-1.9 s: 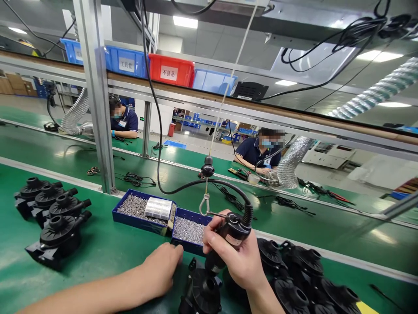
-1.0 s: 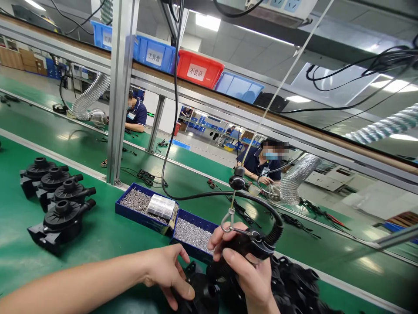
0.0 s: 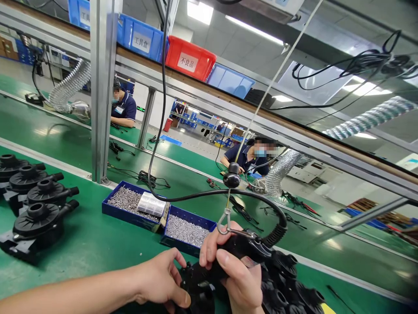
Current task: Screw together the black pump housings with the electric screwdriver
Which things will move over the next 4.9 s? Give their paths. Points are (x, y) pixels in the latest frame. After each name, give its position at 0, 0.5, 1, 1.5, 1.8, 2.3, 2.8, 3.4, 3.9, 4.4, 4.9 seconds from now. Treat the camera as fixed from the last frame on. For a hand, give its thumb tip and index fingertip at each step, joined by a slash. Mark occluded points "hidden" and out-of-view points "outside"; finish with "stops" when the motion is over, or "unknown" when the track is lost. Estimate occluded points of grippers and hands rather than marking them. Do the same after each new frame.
black electric screwdriver: (229, 255) (225, 260) (222, 255) (225, 260) (228, 261) (227, 248) (226, 243) (227, 242) (227, 242) (229, 244) (235, 255)
black pump housing: (197, 294) (199, 298) (202, 301) (202, 304) (204, 305) (210, 299) (210, 299) (210, 299) (208, 296) (214, 301) (212, 301)
left hand: (188, 312)/(184, 270) (188, 310)/(183, 270) (188, 309)/(182, 269) (187, 306)/(183, 268) (189, 300)/(183, 264) (141, 260)/(157, 258) (143, 261)/(157, 248) (160, 283)/(169, 272) (185, 284)/(173, 265) (182, 301)/(179, 262) (186, 305)/(178, 257)
right hand: (223, 249)/(222, 245) (213, 250)/(214, 247) (211, 248)/(212, 244) (210, 267)/(207, 251) (218, 267)/(215, 251) (211, 236)/(215, 236) (211, 225)/(214, 229) (211, 224)/(213, 228) (209, 226)/(213, 229) (211, 226)/(214, 231) (227, 240)/(228, 238)

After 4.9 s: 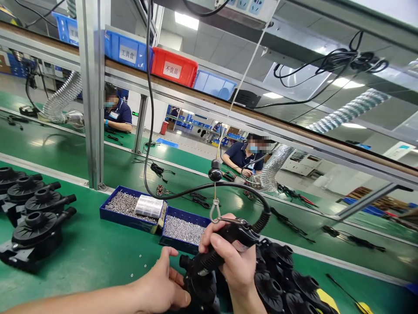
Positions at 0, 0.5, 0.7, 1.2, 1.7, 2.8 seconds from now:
left hand: (185, 301)/(177, 256) (189, 298)/(176, 256) (187, 299)/(176, 257) (192, 307)/(179, 259) outside/(190, 244) outside/(188, 245)
right hand: (215, 232)/(218, 230) (210, 232)/(213, 232) (208, 231)/(212, 231) (206, 243)/(209, 237) (209, 256)/(209, 239) (224, 243)/(227, 236)

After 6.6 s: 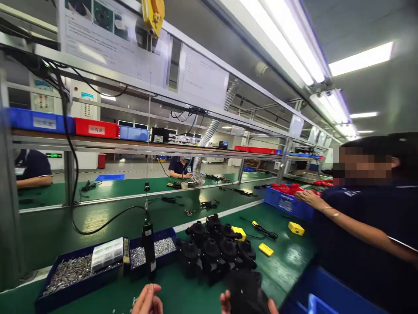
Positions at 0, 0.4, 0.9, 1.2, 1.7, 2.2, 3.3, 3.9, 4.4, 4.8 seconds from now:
black electric screwdriver: (149, 244) (149, 244) (149, 244) (149, 244) (149, 244) (164, 229) (176, 235) (173, 237) stops
black pump housing: outside outside outside outside outside (167, 294) (167, 294) (166, 297) stops

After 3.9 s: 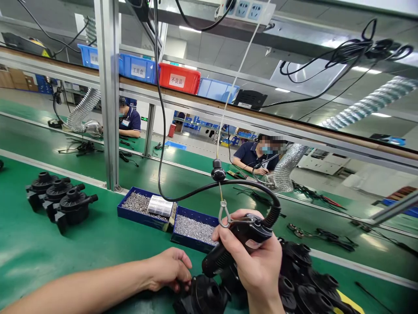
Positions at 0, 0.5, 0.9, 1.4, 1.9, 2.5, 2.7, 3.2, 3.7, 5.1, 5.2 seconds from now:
black electric screwdriver: (235, 242) (232, 245) (233, 244) (232, 245) (233, 248) (227, 247) (224, 246) (221, 245) (221, 246) (222, 233) (222, 233)
black pump housing: (204, 297) (203, 298) (204, 298) (205, 301) (206, 300) (206, 294) (209, 290) (208, 291) (208, 291) (204, 285) (204, 285)
left hand: (188, 280)/(188, 265) (190, 282)/(190, 265) (192, 300)/(189, 267) (197, 290)/(187, 265) (196, 289)/(187, 263) (197, 296)/(188, 264) stops
right hand: (222, 224)/(233, 222) (222, 227)/(232, 223) (222, 228)/(233, 224) (220, 228)/(230, 226) (223, 230)/(233, 227) (222, 233)/(230, 227) (218, 232)/(224, 224) (211, 237)/(219, 227) (211, 241)/(217, 232) (204, 220)/(212, 219) (206, 217)/(213, 217)

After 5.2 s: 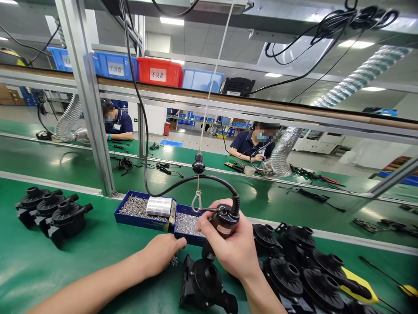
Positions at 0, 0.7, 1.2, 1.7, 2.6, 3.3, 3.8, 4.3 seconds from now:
black electric screwdriver: (220, 229) (218, 227) (216, 227) (217, 227) (228, 230) (219, 235) (223, 241) (217, 239)
left hand: (170, 254)/(181, 254) (176, 254)/(183, 254) (197, 271)/(187, 253) (195, 276)/(189, 253) (200, 281)/(187, 253) (201, 282)/(190, 256) (202, 288)/(192, 258) (205, 287)/(192, 259)
right hand: (201, 214)/(209, 214) (199, 213)/(206, 210) (196, 213)/(204, 211) (198, 213)/(205, 213) (211, 213)/(220, 212) (211, 218)/(218, 212) (209, 244)/(216, 231) (204, 229)/(212, 221)

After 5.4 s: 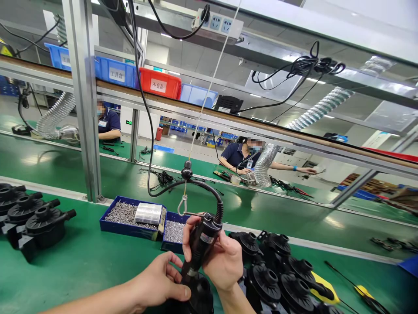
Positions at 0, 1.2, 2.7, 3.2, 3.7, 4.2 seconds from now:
black electric screwdriver: (201, 244) (203, 247) (208, 249) (219, 250) (210, 247) (213, 247)
right hand: (219, 232)/(190, 224) (209, 248)/(193, 230) (192, 234)/(194, 234) (201, 230)/(203, 233) (210, 236)/(197, 229) (197, 242)/(199, 230)

